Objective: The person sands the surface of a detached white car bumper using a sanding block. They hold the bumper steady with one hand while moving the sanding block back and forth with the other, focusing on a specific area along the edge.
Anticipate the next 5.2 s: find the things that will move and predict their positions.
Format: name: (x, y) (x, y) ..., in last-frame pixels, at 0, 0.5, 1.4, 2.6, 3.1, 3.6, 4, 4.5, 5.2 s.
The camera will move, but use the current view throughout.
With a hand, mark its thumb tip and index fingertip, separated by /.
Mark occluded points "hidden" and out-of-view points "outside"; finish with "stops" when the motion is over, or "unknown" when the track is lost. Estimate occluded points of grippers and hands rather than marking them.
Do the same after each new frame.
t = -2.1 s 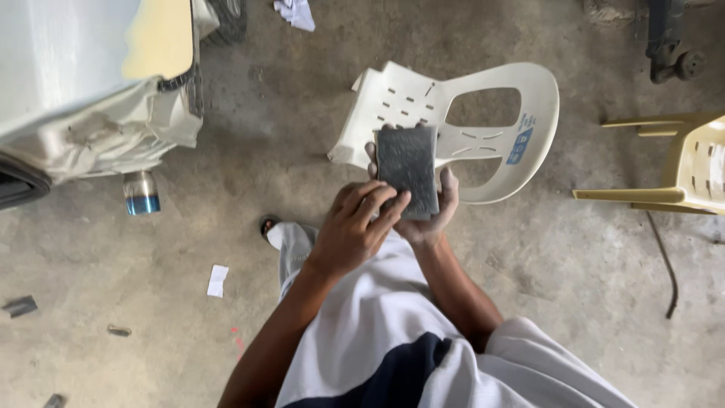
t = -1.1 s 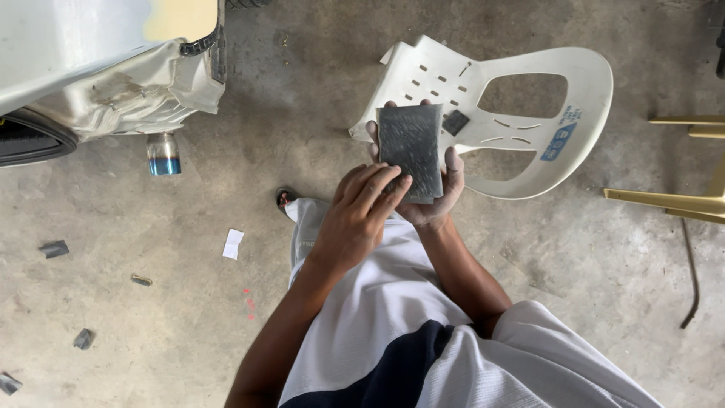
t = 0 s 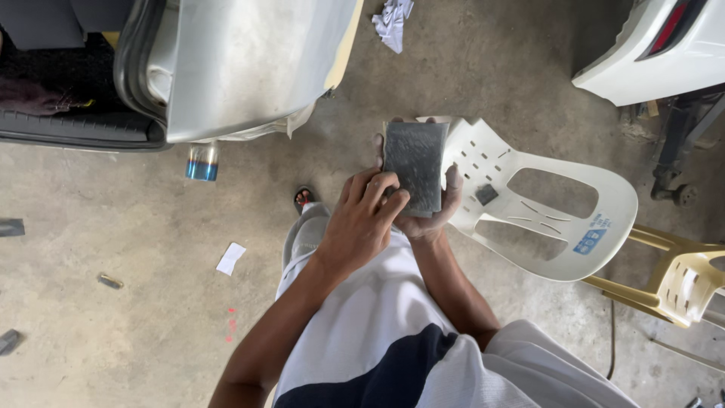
folded dark gray sandpaper: (415, 167) (399, 121) (396, 51) (271, 114) (326, 3) outside outside outside (284, 84)
left hand: (396, 207)/(405, 188) (416, 159)/(384, 94) (426, 87)/(391, 39) (146, 24)/(108, 7) (135, 14)/(100, 9) (131, 17)/(93, 8) (123, 13)/(88, 5) (119, 15)/(81, 14) (103, 15)/(79, 8)
right hand: (459, 167)/(428, 122) (433, 119)/(400, 78) (426, 38)/(382, 23) (295, 120)/(281, 100) (325, 35)/(316, 22) (334, 1)/outside (332, 2)/outside outside (301, 79)/(295, 44)

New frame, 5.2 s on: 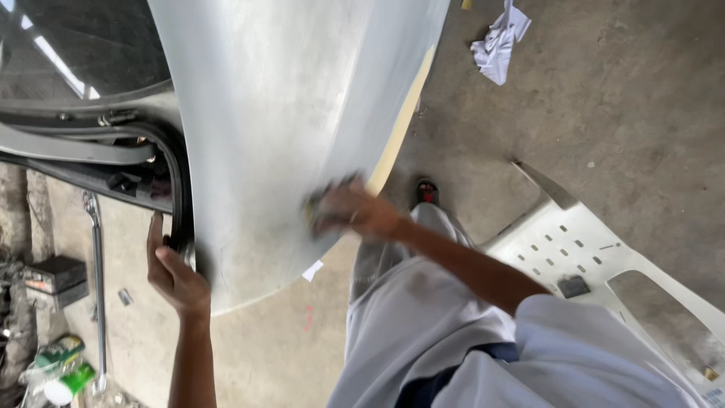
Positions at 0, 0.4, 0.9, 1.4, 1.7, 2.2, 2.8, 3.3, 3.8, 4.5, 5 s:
folded dark gray sandpaper: (324, 207) (321, 216) (348, 138) (401, 57) (341, 155) (349, 158) (414, 29) (394, 142) (462, 156) (449, 231) (456, 225)
left hand: (157, 244)/(155, 212) (154, 243)/(154, 218) (155, 242)/(152, 217) (151, 235)/(154, 213) (155, 240)/(157, 218) (166, 236)/(163, 218) (162, 226)/(159, 211) (170, 237)/(154, 217) (468, 227)/(465, 173) (436, 289)/(450, 280) (455, 287)/(454, 280)
right hand: (344, 196)/(337, 169) (341, 214)/(323, 194) (348, 158)/(349, 119) (392, 55)/(407, 13) (342, 158)/(359, 115) (344, 165)/(364, 122) (411, 15)/outside (408, 147)/(397, 110) (498, 145)/(452, 128) (492, 242)/(473, 178) (499, 245)/(478, 175)

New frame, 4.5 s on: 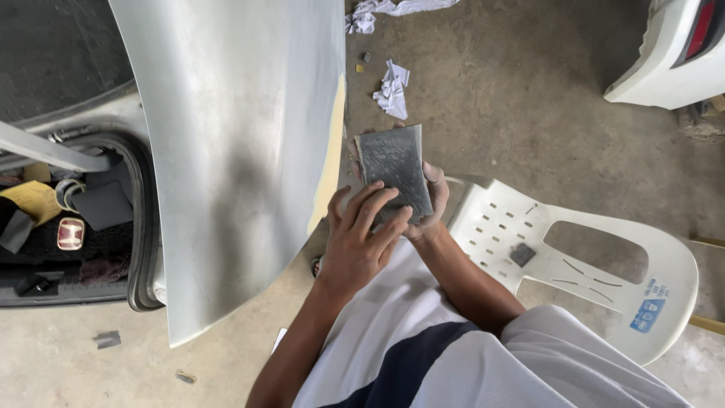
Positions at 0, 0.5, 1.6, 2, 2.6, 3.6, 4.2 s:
left hand: (401, 230)/(408, 211) (414, 216)/(410, 204) (419, 213)/(411, 196) (409, 211)/(408, 199) (401, 217)/(396, 217) (315, 222)/(333, 227) (395, 229)/(401, 210)
right hand: (427, 165)/(397, 126) (433, 165)/(400, 125) (428, 172)/(397, 136) (428, 169)/(393, 136) (413, 173)/(391, 134) (430, 159)/(399, 128) (426, 164)/(377, 150)

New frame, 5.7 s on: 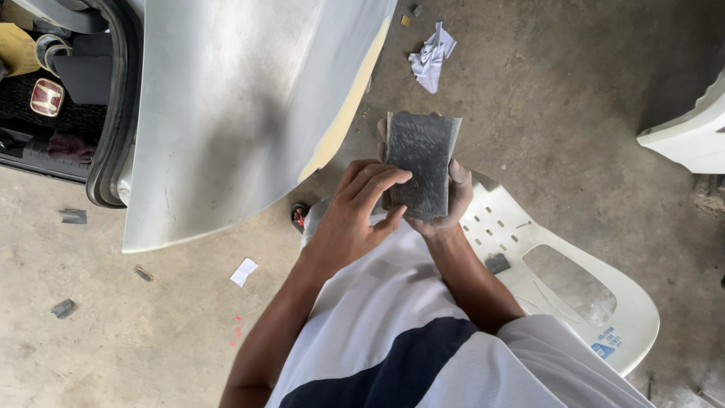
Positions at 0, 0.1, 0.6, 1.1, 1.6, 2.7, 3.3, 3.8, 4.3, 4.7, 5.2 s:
folded dark gray sandpaper: (420, 163) (421, 163) (439, 146) (406, 145) (321, 193) (284, 227) (310, 219) (354, 191) (416, 170) (383, 162) (371, 159)
flat orange sanding block: hidden hidden hidden hidden hidden hidden hidden (301, 242) outside outside outside
left hand: (405, 211)/(407, 173) (403, 208)/(406, 173) (403, 220)/(402, 174) (385, 207)/(389, 188) (327, 222)/(314, 206) (264, 235)/(280, 211) (261, 215)/(296, 203) (275, 207)/(288, 206) outside (302, 134)/(274, 76) (384, 185)/(350, 138)
right hand: (457, 163)/(430, 114) (457, 163)/(429, 116) (479, 143)/(438, 122) (390, 161)/(396, 104) (317, 187)/(303, 168) (302, 232)/(302, 233) (331, 206)/(329, 201) (401, 172)/(369, 158) (461, 160)/(432, 146) (399, 155)/(394, 140) (427, 145)/(388, 110)

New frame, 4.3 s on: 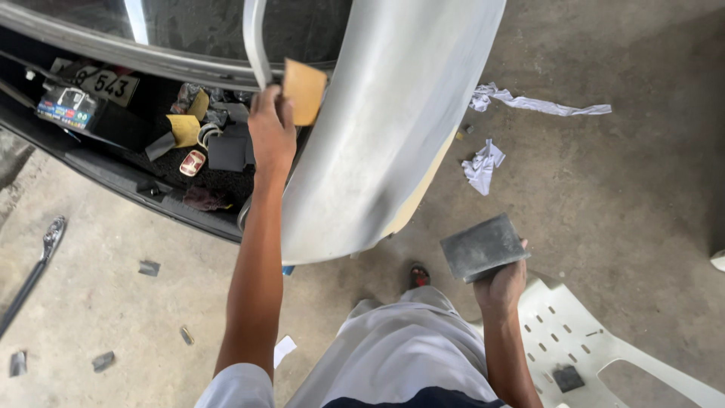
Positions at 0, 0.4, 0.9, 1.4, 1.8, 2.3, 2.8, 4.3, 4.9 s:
folded dark gray sandpaper: (484, 247) (457, 236) (451, 229) (454, 225) (452, 169) (413, 150) (390, 176) (375, 197) (360, 223)
flat orange sanding block: (302, 93) (308, 109) stops
left hand: (286, 97)/(275, 85) (409, 199)/(395, 160) (460, 252)/(433, 213) (437, 223)/(433, 220) (368, 203)/(363, 189) (294, 175)/(276, 154) (294, 169)/(280, 152) (294, 164)/(287, 145) (288, 166)/(284, 143)
right hand: (526, 242)/(499, 228) (471, 232)/(467, 220) (501, 221)/(466, 194) (462, 216)/(448, 203) (450, 175)/(448, 170) (397, 188)/(400, 162) (394, 193)/(398, 174) (383, 188)/(392, 191) (372, 197)/(374, 203)

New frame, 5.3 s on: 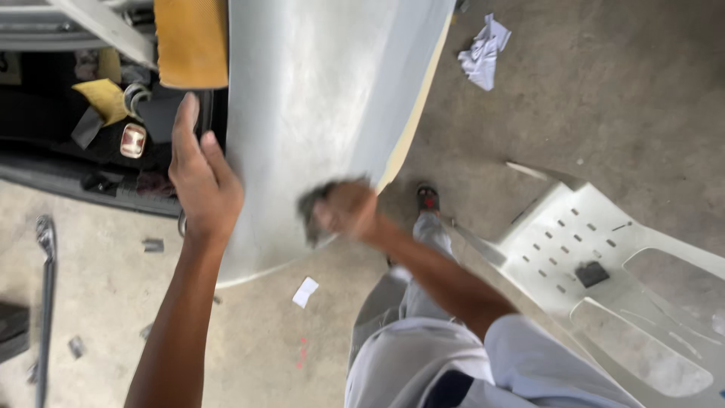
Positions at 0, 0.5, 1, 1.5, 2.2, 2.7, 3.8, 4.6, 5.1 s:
folded dark gray sandpaper: (319, 209) (361, 127) (390, 34) (395, 52) (335, 153) (390, 59) (331, 214) outside (372, 105)
left hand: (207, 128)/(189, 94) (209, 129)/(184, 91) (204, 133)/(182, 97) (204, 129)/(187, 98) (196, 133)/(181, 97) stops
right hand: (328, 160)/(335, 164) (372, 98)/(371, 109) (402, 31)/(403, 33) (404, 45)/(402, 60) (352, 119)/(360, 143) (383, 77)/(382, 98) (354, 148)/(355, 162) outside/(415, 9) (436, 42)/(413, 38)

